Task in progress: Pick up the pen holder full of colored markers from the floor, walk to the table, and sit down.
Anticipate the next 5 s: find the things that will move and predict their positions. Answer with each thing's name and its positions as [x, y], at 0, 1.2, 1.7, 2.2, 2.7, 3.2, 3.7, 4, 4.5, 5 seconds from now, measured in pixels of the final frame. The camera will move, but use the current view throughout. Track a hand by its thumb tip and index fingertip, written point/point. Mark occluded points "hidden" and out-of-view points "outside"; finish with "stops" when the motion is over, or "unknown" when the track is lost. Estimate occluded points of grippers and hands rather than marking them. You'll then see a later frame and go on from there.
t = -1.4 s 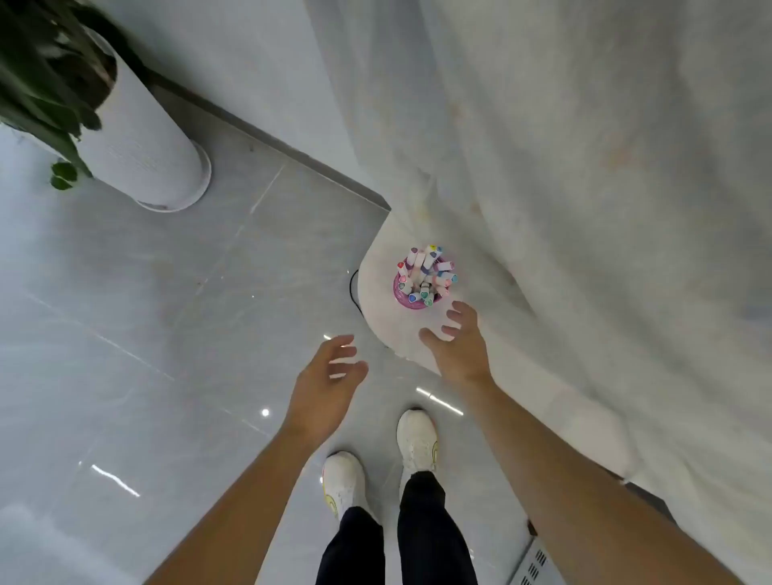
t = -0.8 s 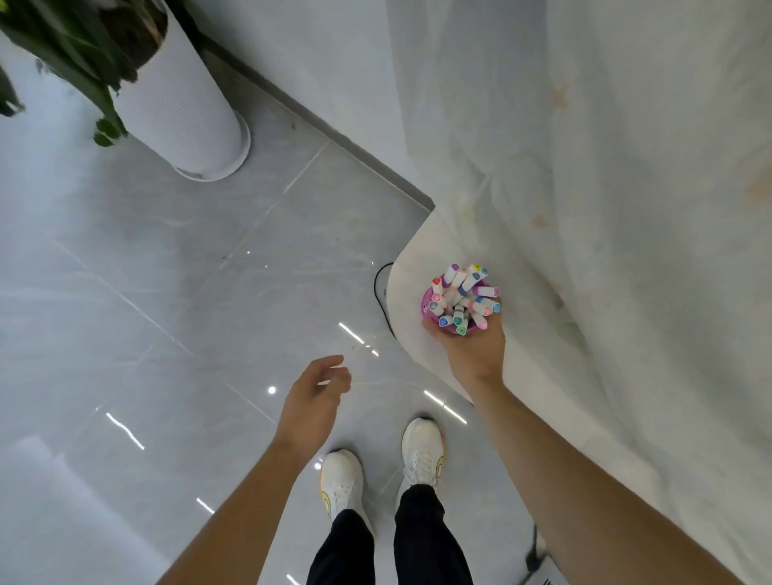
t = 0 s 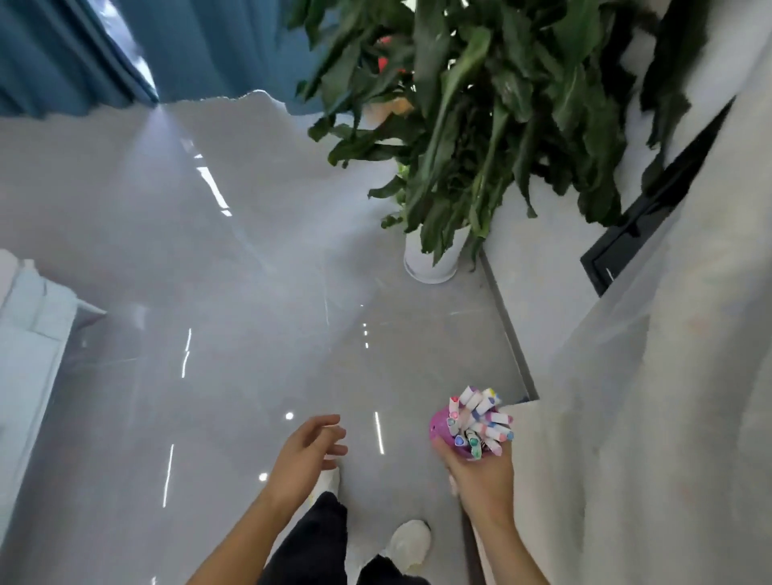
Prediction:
purple pen holder: [454, 433] [211, 190] [176, 112] [82, 69] [14, 35] outside outside outside outside outside
bunch of colored markers: [479, 421] [217, 168] [178, 92] [80, 52] [8, 18] outside outside outside outside outside
left hand: [336, 435]/[344, 423] [122, 238]/[125, 233] [97, 159]/[98, 157] [19, 125]/[20, 124] outside outside outside outside outside outside
right hand: [435, 443]/[464, 419] [211, 209]/[213, 182] [177, 128]/[181, 111] [85, 86]/[86, 73] [17, 51]/[20, 43] outside outside outside outside outside

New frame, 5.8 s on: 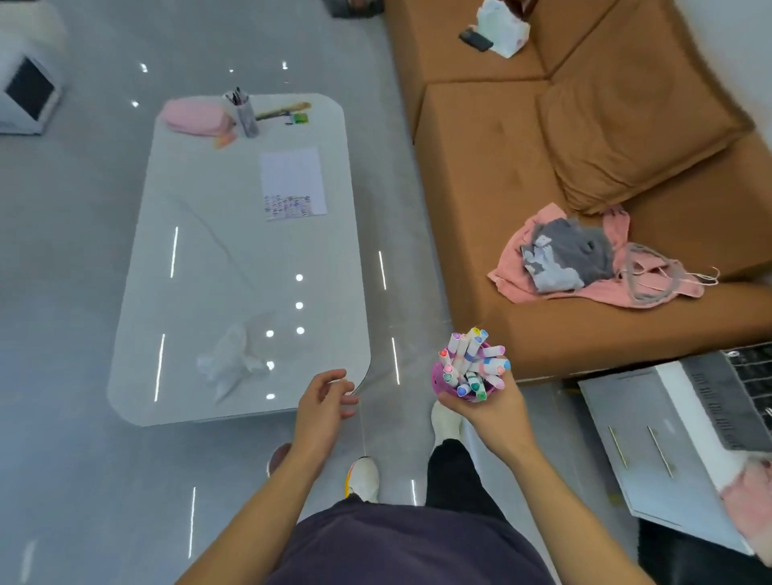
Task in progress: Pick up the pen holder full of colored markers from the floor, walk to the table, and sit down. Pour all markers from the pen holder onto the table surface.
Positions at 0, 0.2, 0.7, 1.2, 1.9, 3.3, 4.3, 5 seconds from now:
purple pen holder: [458, 379] [452, 334] [441, 257] [380, 201] [356, 116] [349, 189] [332, 232] [339, 233]
bunch of colored markers: [474, 362] [461, 316] [443, 241] [378, 189] [349, 110] [339, 187] [320, 230] [327, 223]
left hand: [345, 384]/[348, 374] [348, 360]/[348, 351] [360, 327]/[356, 318] [317, 269]/[313, 265] [338, 191]/[331, 189] [353, 217]/[344, 217] [339, 246]/[326, 243] [342, 223]/[325, 234]
right hand: [441, 397]/[460, 359] [437, 354]/[451, 318] [440, 278]/[437, 246] [383, 219]/[373, 198] [368, 134]/[346, 111] [361, 196]/[336, 192] [341, 240]/[318, 238] [344, 234]/[317, 226]

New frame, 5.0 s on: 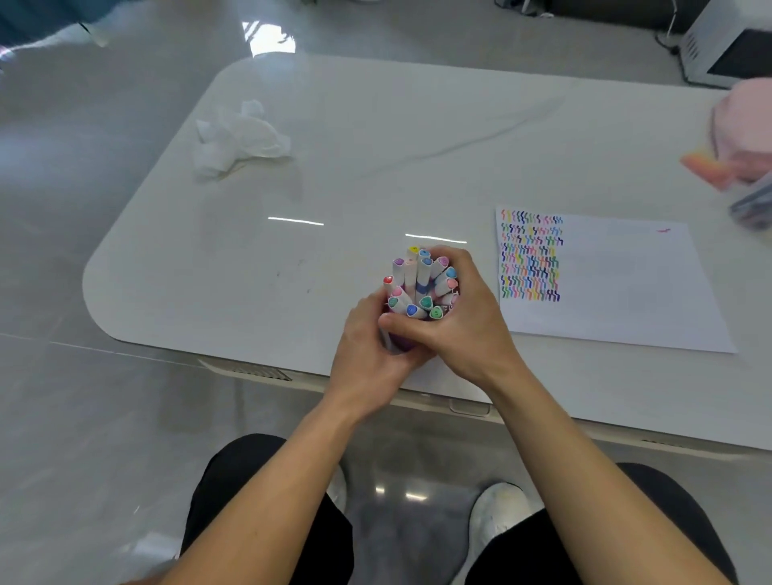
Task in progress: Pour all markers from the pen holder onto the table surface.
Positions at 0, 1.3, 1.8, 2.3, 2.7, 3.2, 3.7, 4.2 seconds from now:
purple pen holder: [410, 328] [413, 325] [416, 312] [383, 275] [365, 254] [343, 245] [344, 244] [341, 237]
bunch of colored markers: [422, 283] [416, 282] [425, 278] [482, 239] [451, 269] [411, 253] [408, 249] [442, 244]
white marker with lilac band: hidden hidden hidden [373, 277] [362, 259] [342, 251] [343, 250] [335, 255]
white marker with pink band: hidden hidden hidden hidden hidden [418, 288] [460, 293] [460, 293]
left hand: [438, 343]/[411, 289] [440, 344]/[410, 292] [431, 339]/[404, 278] [396, 311]/[370, 262] [380, 285]/[351, 240] [362, 275]/[329, 235] [365, 274]/[329, 231] [357, 270]/[334, 234]
right hand: [380, 323]/[420, 260] [391, 273]/[398, 265] [419, 234]/[424, 232] [528, 195]/[521, 204] [490, 235]/[481, 242] [463, 215]/[463, 224] [450, 222]/[454, 216] [326, 265]/[329, 244]

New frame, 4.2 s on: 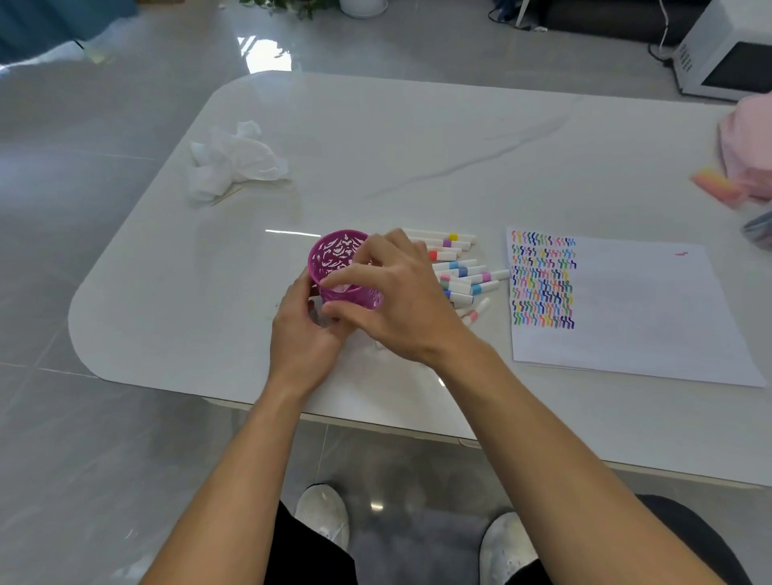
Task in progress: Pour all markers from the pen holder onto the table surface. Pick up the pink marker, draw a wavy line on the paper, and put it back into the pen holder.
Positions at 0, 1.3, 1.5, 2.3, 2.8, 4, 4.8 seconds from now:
white marker with lilac band: [337, 288] [446, 289] [439, 287] stops
white marker with pink band: [470, 318] [470, 318] [470, 318] [477, 331] [493, 333] [556, 331] [589, 330]
white marker cap: [484, 304] [484, 304] [484, 304] [490, 316] [506, 314] [561, 311] [540, 323]
paper with colorful wavy lines: [625, 306] [625, 306] [625, 306] [625, 306] [618, 322] [625, 337] [623, 335]
left hand: [360, 305]/[334, 265] [402, 315]/[377, 269] [471, 354]/[471, 334] [461, 335]/[459, 321] [479, 332]/[475, 325] [535, 341]/[537, 334] [558, 328]/[564, 312]
right hand: [328, 303]/[330, 280] [504, 305]/[497, 292] [505, 320]/[499, 308] [516, 366]/[507, 343] [584, 355]/[594, 314] [588, 351]/[590, 335] [578, 335]/[574, 327]

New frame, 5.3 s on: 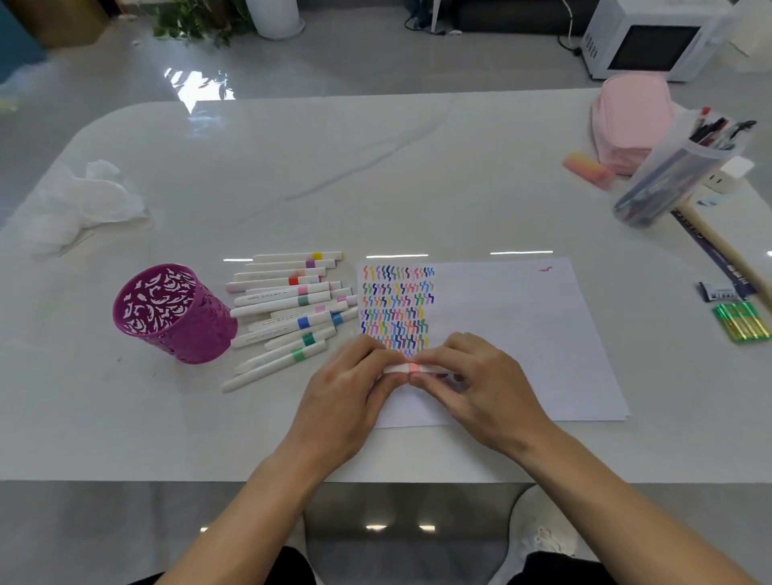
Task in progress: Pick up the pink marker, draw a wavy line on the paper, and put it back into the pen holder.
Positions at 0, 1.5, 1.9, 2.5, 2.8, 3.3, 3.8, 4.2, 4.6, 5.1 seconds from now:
white marker with pink band: [425, 370] [436, 347] [477, 317] [474, 317] [478, 325] [489, 317] [477, 303] [495, 273] [481, 264] [485, 271]
white marker cap: [394, 369] [411, 350] [401, 339] [399, 333] [392, 335] [403, 355] [417, 341] [425, 332] stops
left hand: [403, 371]/[402, 357] [404, 357]/[406, 340] [401, 343]/[399, 333] [409, 337]/[405, 325] [405, 343]/[399, 330] [408, 362]/[407, 346] [416, 344]/[416, 337] [424, 335]/[425, 326] stops
right hand: [412, 375]/[413, 356] [415, 355]/[439, 359] [454, 311]/[485, 335] [455, 322]/[455, 323] [459, 317]/[456, 328] [474, 312]/[468, 308] [477, 312]/[457, 285] [460, 275]/[465, 275] [455, 263]/[455, 270] [455, 271]/[463, 272]

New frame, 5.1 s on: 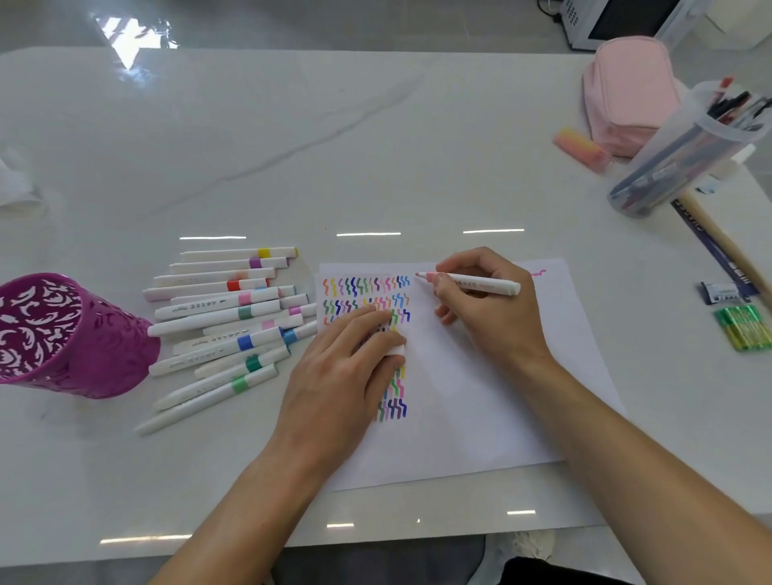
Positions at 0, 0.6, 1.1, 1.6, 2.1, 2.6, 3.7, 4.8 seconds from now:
white marker with pink band: [473, 283] [468, 280] [470, 285] [476, 296] [494, 354] [478, 357] [486, 351] [488, 364]
white marker cap: [397, 351] [396, 352] [394, 352] [396, 349] [381, 348] [390, 359] [404, 365] [411, 374]
left hand: [396, 357]/[396, 344] [397, 358]/[397, 346] [396, 357]/[396, 345] [393, 354]/[396, 341] [398, 358]/[390, 330] [401, 373]/[396, 345] [422, 377]/[416, 345] [396, 368]/[419, 370]
right hand: [433, 274]/[443, 275] [429, 271]/[438, 276] [431, 278]/[438, 283] [436, 284]/[440, 286] [451, 342]/[447, 340] [446, 345]/[432, 352] [463, 344]/[448, 356] [461, 358]/[444, 358]

